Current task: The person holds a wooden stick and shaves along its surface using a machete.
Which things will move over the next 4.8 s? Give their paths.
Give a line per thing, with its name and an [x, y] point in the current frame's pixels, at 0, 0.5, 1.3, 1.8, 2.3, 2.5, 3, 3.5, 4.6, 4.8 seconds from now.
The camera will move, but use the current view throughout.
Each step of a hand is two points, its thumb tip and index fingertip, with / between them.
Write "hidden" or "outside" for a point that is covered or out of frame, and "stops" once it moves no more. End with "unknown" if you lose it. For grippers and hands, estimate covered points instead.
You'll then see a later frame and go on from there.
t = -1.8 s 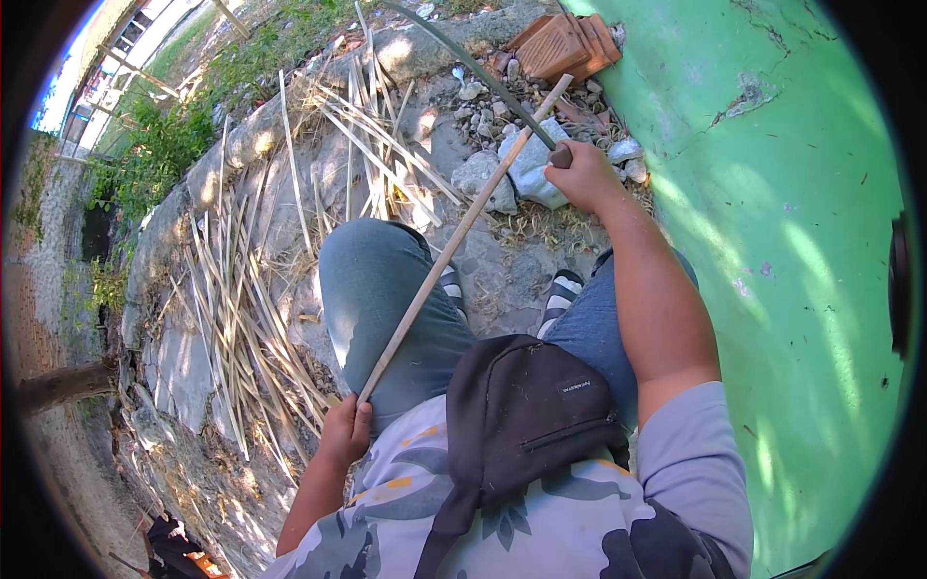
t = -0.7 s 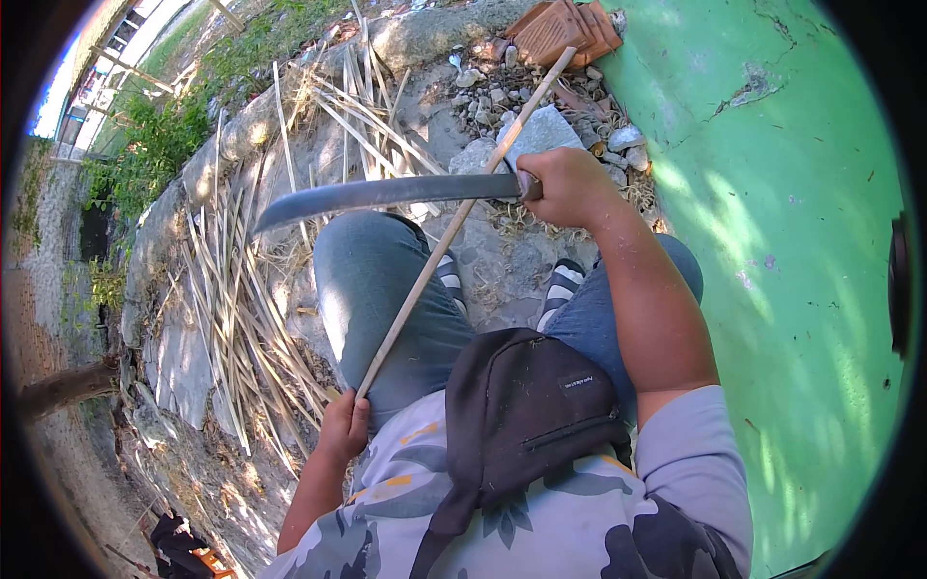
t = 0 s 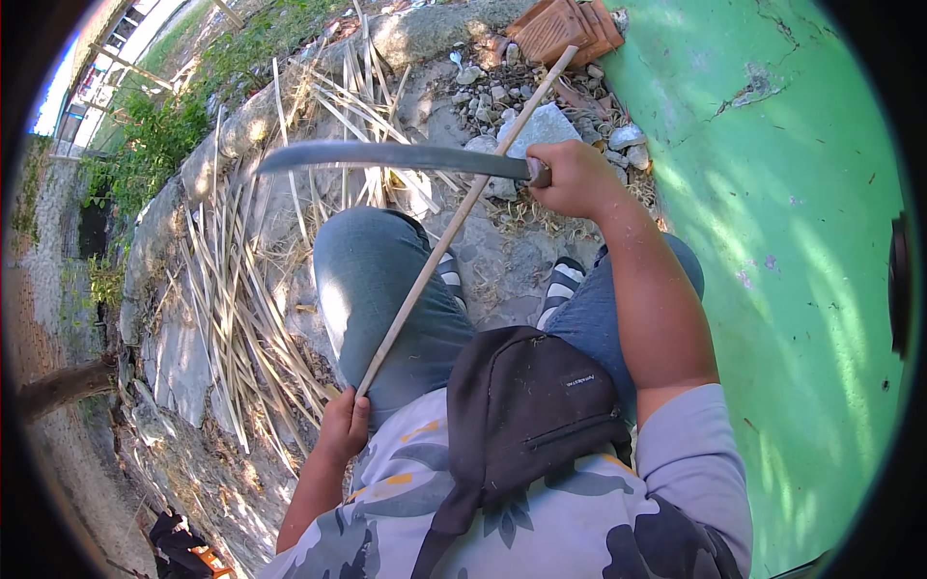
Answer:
machete: [408, 156] [401, 180] [374, 252] [385, 199] [407, 182] [395, 198] [413, 151] [376, 216] [391, 209] [377, 240]
right hand: [534, 185]/[537, 172] [529, 195]/[531, 184] [510, 219]/[508, 207] [514, 210]/[511, 195] [532, 212]/[526, 201] [527, 208]/[528, 198] [527, 201]/[529, 191] [516, 227]/[512, 212] [519, 232]/[519, 221] [505, 236]/[506, 225]

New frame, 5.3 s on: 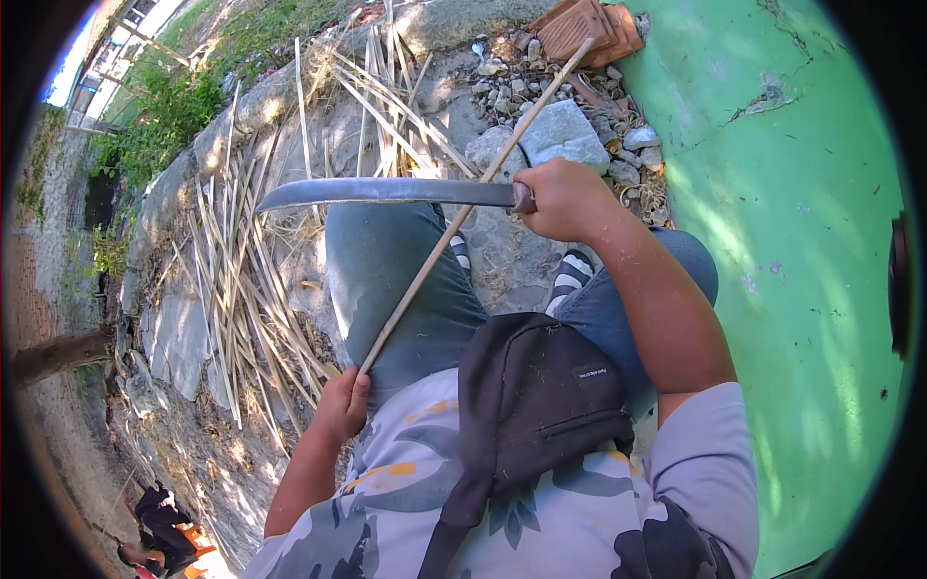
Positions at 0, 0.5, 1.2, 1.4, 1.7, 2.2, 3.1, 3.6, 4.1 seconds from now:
machete: [397, 190] [380, 220] [509, 27] [517, 12] [515, 25] [479, 23] [405, 163] [393, 170] [402, 140]
long wooden stick: [468, 207] [467, 206] [482, 181] [478, 185] [485, 187] [500, 197] [463, 202] stops
left hand: [365, 376]/[363, 385] [361, 376]/[359, 387] [362, 372]/[357, 379] [362, 377]/[347, 385] [378, 347]/[351, 329] [480, 217]/[488, 240] [478, 239]/[463, 226] stops
right hand: [524, 210]/[527, 201] [523, 216]/[519, 205] [530, 157]/[533, 157] [531, 157]/[528, 156] [534, 158]/[522, 155] [544, 161]/[550, 160] [527, 190]/[528, 178] [518, 188]/[520, 173] [523, 186]/[522, 171]

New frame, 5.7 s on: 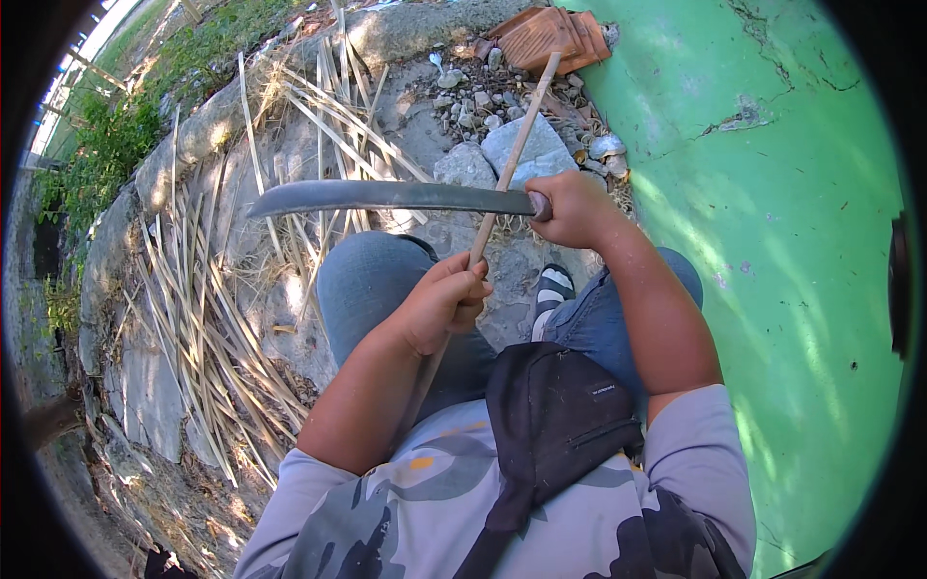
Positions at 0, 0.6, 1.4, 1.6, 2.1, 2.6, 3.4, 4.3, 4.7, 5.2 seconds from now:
machete: [403, 195] [408, 159] [417, 154] [409, 193] [424, 131] [409, 157] [449, 112] [478, 87] [470, 76] [430, 122]
long wooden stick: [479, 246] [479, 241] [481, 242] [484, 242] [482, 244] [483, 239] [490, 245] [499, 239] [475, 249] [436, 274]
left hand: [480, 289]/[471, 276] [479, 286]/[470, 276] [478, 293]/[470, 279] [481, 295]/[472, 282] [479, 297]/[473, 283] [475, 301]/[467, 285] [480, 305]/[472, 290] [481, 303]/[469, 299] [446, 303]/[436, 330] [407, 332]/[403, 365]
right hand: [531, 224]/[531, 210] [531, 222]/[534, 208] [541, 212]/[541, 201] [540, 218]/[538, 206] [543, 202]/[545, 191] [539, 212]/[543, 199] [558, 193]/[561, 184] [577, 176]/[582, 166] [577, 172]/[582, 158] [555, 175]/[558, 168]

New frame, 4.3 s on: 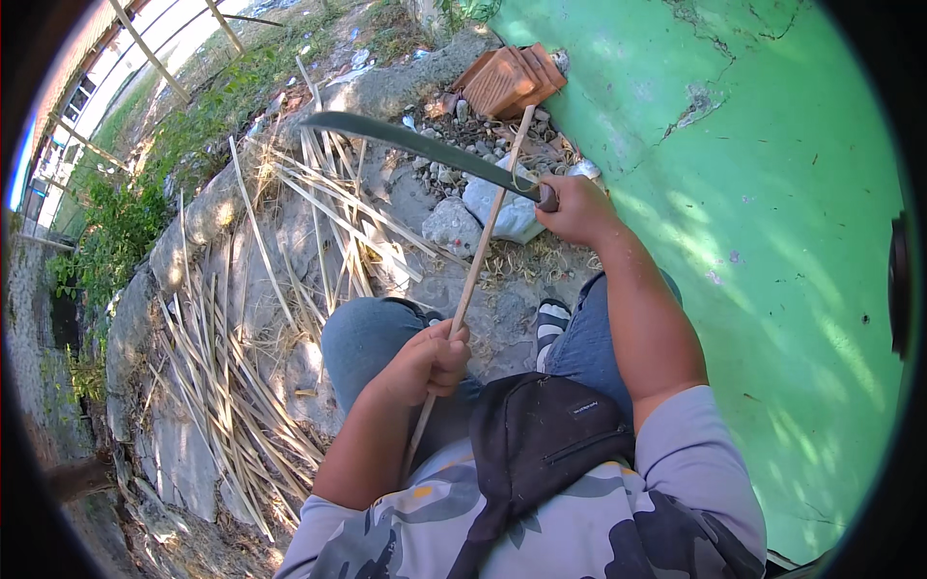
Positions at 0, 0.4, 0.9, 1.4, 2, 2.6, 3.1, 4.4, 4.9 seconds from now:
machete: [435, 149] [422, 142] [395, 191] [397, 191] [393, 169] [489, 63] [485, 56] [416, 256] [383, 251]
long wooden stick: [469, 287] [447, 299] [419, 326] [420, 322] [422, 318] [387, 301] [395, 278] [484, 276] [467, 270]
left hand: [461, 346]/[452, 344] [426, 351]/[423, 375] [398, 380]/[400, 408] unknown
right hand: [540, 212]/[544, 201] [537, 209]/[540, 194] [517, 216]/[519, 209] [516, 221]/[519, 211] [513, 213]/[517, 203] [529, 181]/[547, 172] [542, 179]/[554, 178] [522, 258]/[528, 245] [505, 256]/[511, 241]

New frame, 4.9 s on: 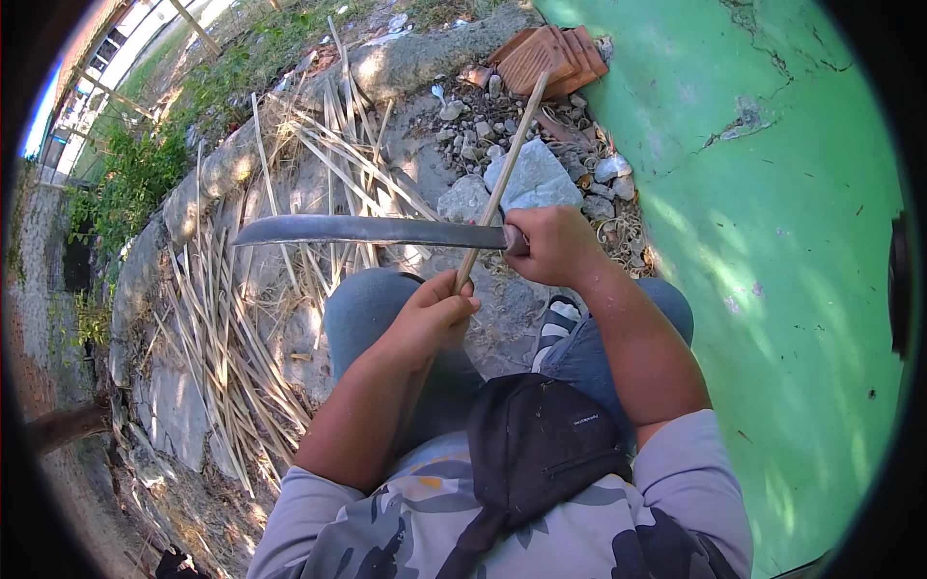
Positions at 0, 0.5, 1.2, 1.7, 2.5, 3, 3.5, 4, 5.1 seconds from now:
machete: [382, 230] [401, 194] [422, 164] [384, 233] [379, 248] [382, 228] [393, 207] [377, 247] [385, 217]
right hand: [513, 250]/[521, 235] [520, 242]/[526, 227] [526, 230]/[531, 220] [510, 252]/[512, 237] [507, 256]/[511, 246] [509, 257]/[514, 244] [510, 251]/[516, 238] stops

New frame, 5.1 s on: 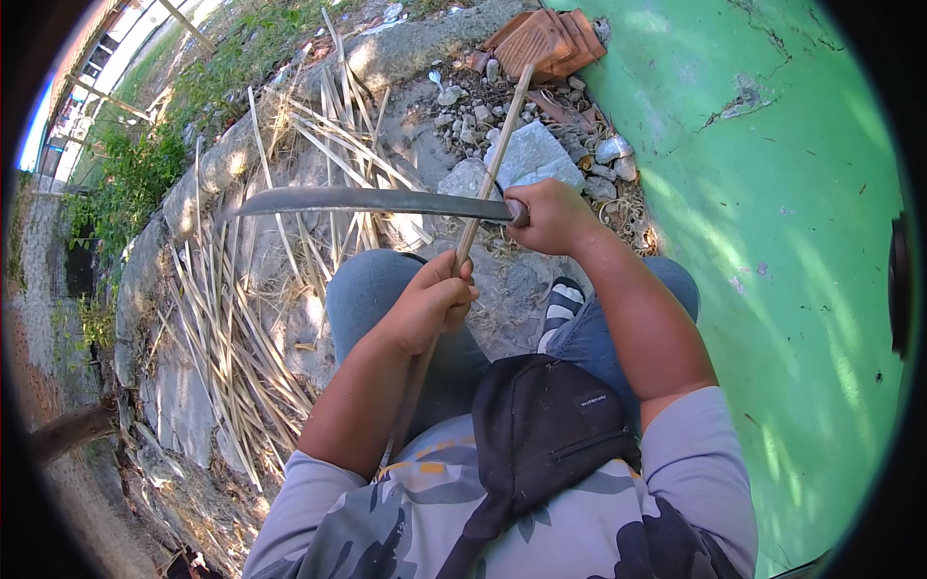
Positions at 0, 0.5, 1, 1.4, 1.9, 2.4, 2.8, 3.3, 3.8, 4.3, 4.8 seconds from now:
machete: [384, 201] [380, 187] [396, 167] [407, 161] [392, 194] [456, 89] [520, 43] [494, 65] [438, 145] [437, 103] [425, 156]
long wooden stick: [461, 255] [461, 252] [462, 255] [464, 257] [466, 253] [471, 238] [467, 247] [479, 244] [487, 220] [485, 218] [498, 218]
left hand: [471, 287]/[465, 275] [464, 294]/[461, 277] [468, 295]/[463, 279] [469, 299]/[464, 286] [470, 293]/[462, 286] [463, 275]/[460, 285] [457, 260]/[474, 275] [499, 211]/[504, 227] [482, 206]/[484, 222] [488, 235]/[484, 234] [494, 244]/[491, 238]
right hand: [509, 227]/[511, 216] [507, 228]/[512, 218] [515, 218]/[519, 205] [524, 217]/[531, 205] [521, 221]/[529, 210] [535, 186]/[544, 180] [559, 162]/[571, 159] [591, 175]/[603, 167] [563, 187]/[570, 177] [551, 176]/[559, 165] [559, 183]/[567, 172]

